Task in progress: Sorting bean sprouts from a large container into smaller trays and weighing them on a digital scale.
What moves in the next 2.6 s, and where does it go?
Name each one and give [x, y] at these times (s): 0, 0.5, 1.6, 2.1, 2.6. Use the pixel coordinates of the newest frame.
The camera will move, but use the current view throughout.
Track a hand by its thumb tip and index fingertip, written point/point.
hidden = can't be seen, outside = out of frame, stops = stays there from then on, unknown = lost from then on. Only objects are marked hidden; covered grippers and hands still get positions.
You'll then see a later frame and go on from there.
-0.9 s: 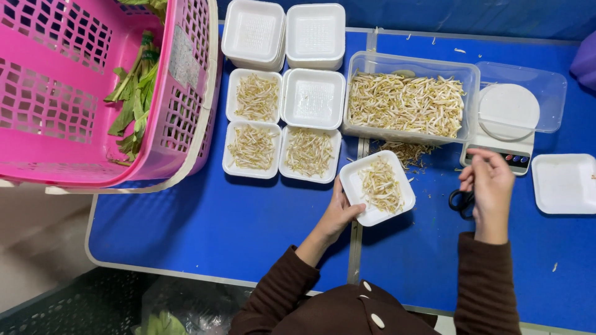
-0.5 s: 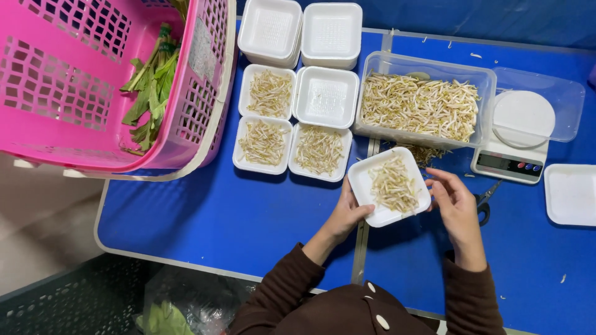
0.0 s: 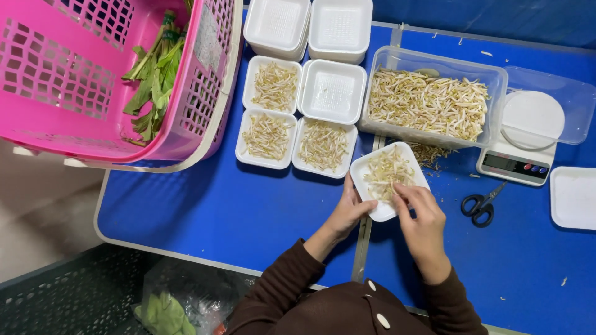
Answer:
white foam tray of bean sprouts: [388, 180] [391, 183] [392, 191] [394, 194] [349, 160]
left hand: [377, 201]/[357, 163] [375, 203]/[360, 164] [377, 202]/[366, 165] [379, 205]/[368, 165] [325, 168]/[324, 146]
right hand: [394, 194]/[395, 185] [375, 206]/[373, 200] [408, 191]/[408, 187] [413, 185]/[417, 180] [453, 189]/[451, 181]

